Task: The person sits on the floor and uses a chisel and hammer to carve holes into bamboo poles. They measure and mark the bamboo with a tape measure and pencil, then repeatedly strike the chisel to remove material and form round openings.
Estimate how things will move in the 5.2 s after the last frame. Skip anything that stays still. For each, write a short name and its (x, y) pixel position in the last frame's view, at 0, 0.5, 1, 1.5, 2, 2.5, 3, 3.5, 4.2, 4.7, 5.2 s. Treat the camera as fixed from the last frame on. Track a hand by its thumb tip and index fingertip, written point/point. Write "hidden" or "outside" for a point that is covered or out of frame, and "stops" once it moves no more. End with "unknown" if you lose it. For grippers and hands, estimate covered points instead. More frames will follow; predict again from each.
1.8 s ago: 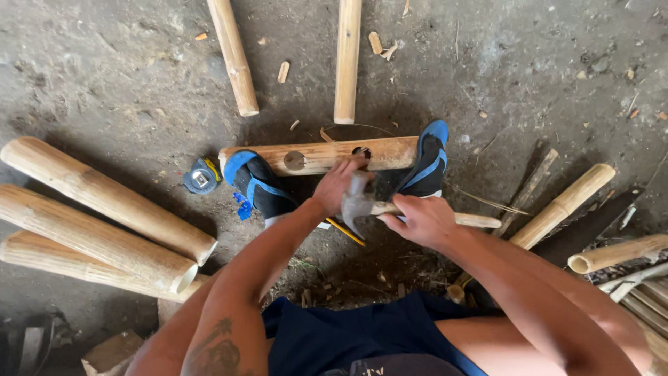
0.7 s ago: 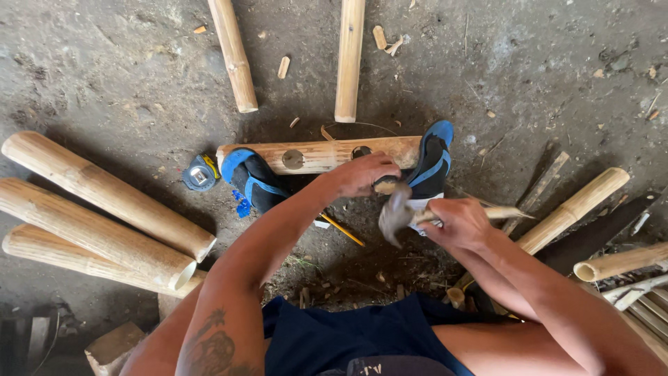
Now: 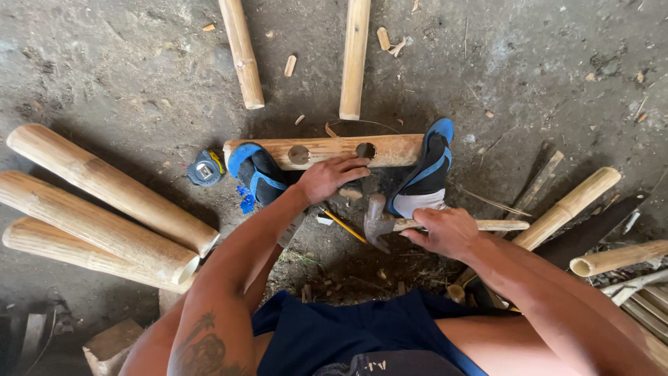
claw hammer with wooden handle: (415, 223) (401, 218) (389, 207) (398, 190) (415, 160) (409, 160) (448, 190) (466, 199) (512, 190) (520, 131) (466, 158)
chisel with dark handle: (353, 183) (347, 178) (343, 175) (354, 162) (313, 100) (304, 105) stops
narrow bamboo pole: (355, 55) (355, 55) (355, 55) (355, 55) (355, 55) (355, 10) (395, 68) (375, 187) (439, 196) (432, 189) (423, 150)
left hand: (342, 187)/(367, 171) (332, 187)/(363, 170) (335, 188)/(364, 166) (352, 181)/(370, 153) (325, 106)/(304, 96) (360, 101)/(337, 75) (395, 89)/(352, 36) (386, 120)/(363, 80) (425, 139)/(412, 91) (427, 141)/(412, 99) (416, 152)/(407, 110)
right hand: (405, 235)/(425, 224) (389, 228)/(407, 217) (381, 215)/(401, 208) (389, 200)/(405, 199) (408, 174)/(423, 173) (398, 165)/(404, 169) (433, 188)/(441, 197) (447, 193)/(451, 196) (486, 181)/(515, 166) (493, 117)/(499, 109) (394, 124)/(403, 105)

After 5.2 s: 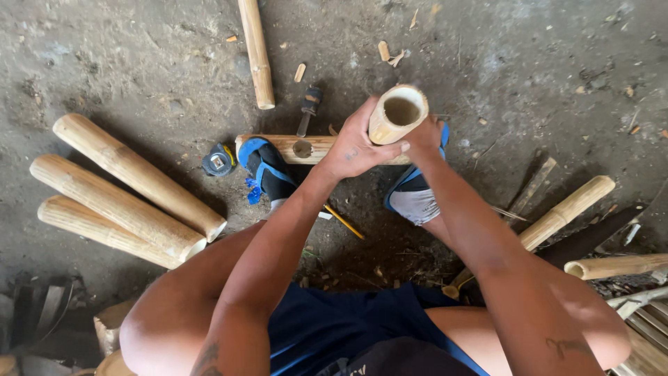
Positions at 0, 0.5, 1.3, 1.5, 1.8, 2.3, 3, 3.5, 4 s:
claw hammer with wooden handle: (442, 125) (413, 129) stops
narrow bamboo pole: (388, 125) (394, 129) (395, 134) (394, 133) (395, 135) (390, 189) (382, 226) (386, 220) (392, 219)
yellow pencil: (343, 221) (340, 215) (372, 183) (378, 181) (390, 173) (376, 160) (356, 139) (378, 142) (391, 146)
left hand: (405, 148)/(397, 111) (413, 153)/(407, 100) (414, 156)/(410, 108) (415, 155)/(412, 107) (417, 155)/(415, 107) (413, 202)/(414, 154) (394, 253)/(408, 224) stops
right hand: (394, 132)/(403, 115) (350, 227)/(353, 220) (366, 174)/(367, 160) (372, 174)/(370, 163) (385, 166)/(381, 159) (400, 154)/(398, 156) (350, 148)/(355, 145) (371, 148)/(373, 147) (379, 145)/(380, 144)

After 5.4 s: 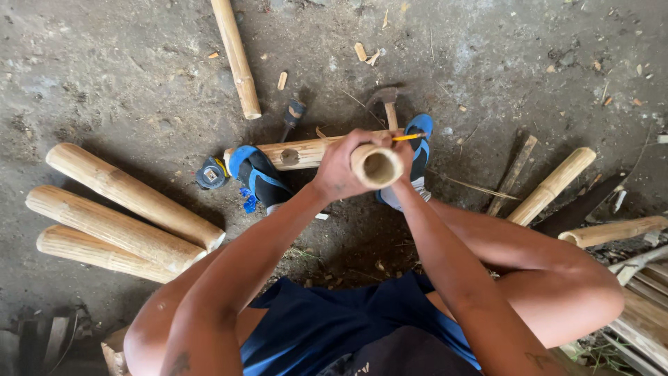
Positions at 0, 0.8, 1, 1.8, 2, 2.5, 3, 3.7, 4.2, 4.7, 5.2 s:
claw hammer with wooden handle: (391, 117) (391, 117) (391, 117) (400, 148) (397, 141) (399, 118) (373, 126) (376, 136) (360, 139) (368, 132) (382, 141)
chisel with dark handle: (292, 118) (292, 118) (290, 112) (334, 110) (336, 112) (348, 121) (347, 132) (339, 125) (339, 137) (344, 135) (330, 131)
narrow bamboo pole: (373, 164) (328, 32) (324, 38) (337, 64) stops
yellow pencil: (405, 138) (328, 44) (321, 54) (352, 80) stops
left hand: (393, 189)/(382, 146) (310, 107)/(295, 90) (295, 134)/(284, 110) (342, 116)/(329, 101) (353, 122)/(344, 105) (356, 137)/(353, 115) (356, 145)/(353, 125) (354, 138)/(345, 118) (355, 147)/(348, 125) (357, 144)/(344, 118) (348, 137)/(332, 123)
right hand: (384, 137)/(386, 139) (338, 93)/(350, 84) (333, 100)/(350, 90) (385, 120)/(397, 110) (390, 139)/(389, 140) (395, 131)/(404, 124) (377, 143)/(384, 131) (381, 155)/(388, 142) (370, 154)/(375, 141) (375, 149)/(381, 133) (386, 158)/(392, 144)

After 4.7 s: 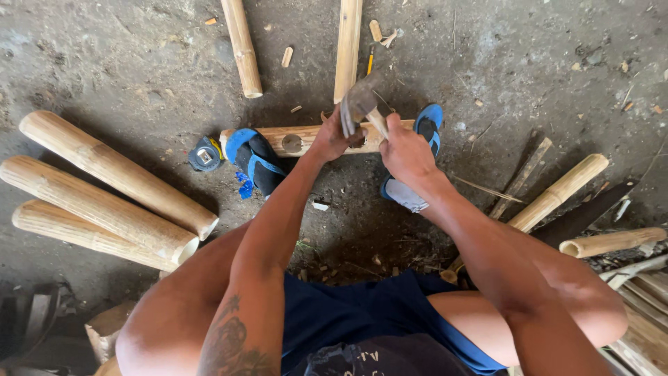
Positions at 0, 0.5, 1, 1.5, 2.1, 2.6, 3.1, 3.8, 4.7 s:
claw hammer with wooden handle: (380, 125) (394, 136) (373, 129) (386, 121) (364, 124) (403, 122) (419, 120) (408, 93) (405, 120)
chisel with dark handle: (352, 125) (337, 120) (344, 129) (329, 127) (337, 133) (342, 110) (345, 111) (354, 113) (349, 124)
left hand: (365, 134)/(352, 104) (355, 126)/(338, 109) (363, 136)/(345, 120) (346, 128)/(329, 116) (356, 132)/(342, 121) (354, 114)/(340, 100) (363, 109)/(346, 102) (371, 109)/(350, 102) (368, 132)/(346, 118)
right hand: (385, 142)/(393, 126) (396, 153)/(404, 138) (382, 138)/(384, 122) (391, 135)/(396, 119) (371, 137)/(370, 118) (404, 136)/(409, 123) (421, 136)/(425, 123) (410, 109)/(415, 93) (410, 136)/(417, 122)

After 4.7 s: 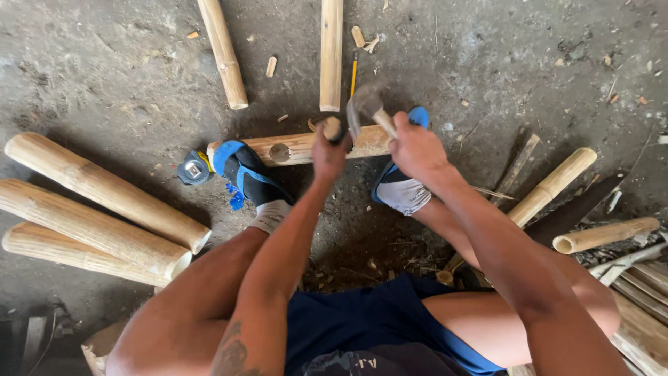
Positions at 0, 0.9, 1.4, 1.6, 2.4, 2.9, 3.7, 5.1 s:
claw hammer with wooden handle: (388, 125) (390, 115) (381, 133) (382, 154) (381, 143) (389, 134) (401, 141) (395, 138)
chisel with dark handle: (334, 132) (342, 127) (349, 141) (349, 151) (352, 137) (356, 136) (362, 128) (315, 131)
left hand: (353, 138)/(332, 125) (357, 132)/(343, 112) (363, 141)/(351, 117) (357, 148)/(347, 123) (366, 139)/(363, 111) (366, 145)/(361, 122) (374, 141)/(369, 113) (329, 131)/(316, 118)
right hand: (394, 141)/(401, 127) (396, 133)/(402, 115) (386, 149)/(395, 137) (389, 169)/(396, 154) (388, 158)/(395, 140) (389, 148)/(397, 131) (404, 156)/(409, 143) (393, 149)/(399, 139)

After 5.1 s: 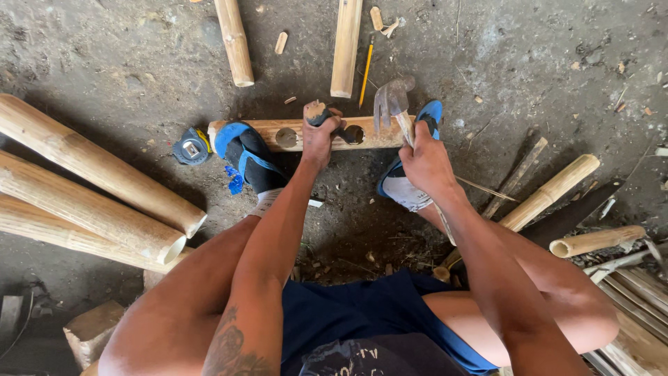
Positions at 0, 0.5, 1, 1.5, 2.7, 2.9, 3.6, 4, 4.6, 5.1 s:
claw hammer with wooden handle: (409, 134) (399, 126) (393, 124) (358, 126) (357, 121) (369, 128) (420, 138) (415, 160) (402, 191) (386, 191)
chisel with dark handle: (324, 119) (329, 121) (324, 122) (341, 155) (329, 122) (343, 129) (327, 86) (359, 112) (357, 160) (358, 161)
left hand: (338, 120)/(325, 106) (346, 126)/(336, 111) (342, 128)/(335, 117) (357, 155)/(345, 151) (351, 125)/(341, 109) (359, 128)/(352, 111) (345, 90)/(325, 72) (363, 126)/(358, 99) (354, 176)/(374, 161) (355, 173)/(369, 155)
right hand: (407, 145)/(414, 135) (400, 141)/(404, 124) (395, 138)/(399, 123) (368, 140)/(370, 113) (365, 136)/(369, 118) (375, 136)/(377, 119) (413, 141)/(420, 137) (403, 161)/(413, 163) (393, 196)/(399, 188) (382, 197)/(387, 190)

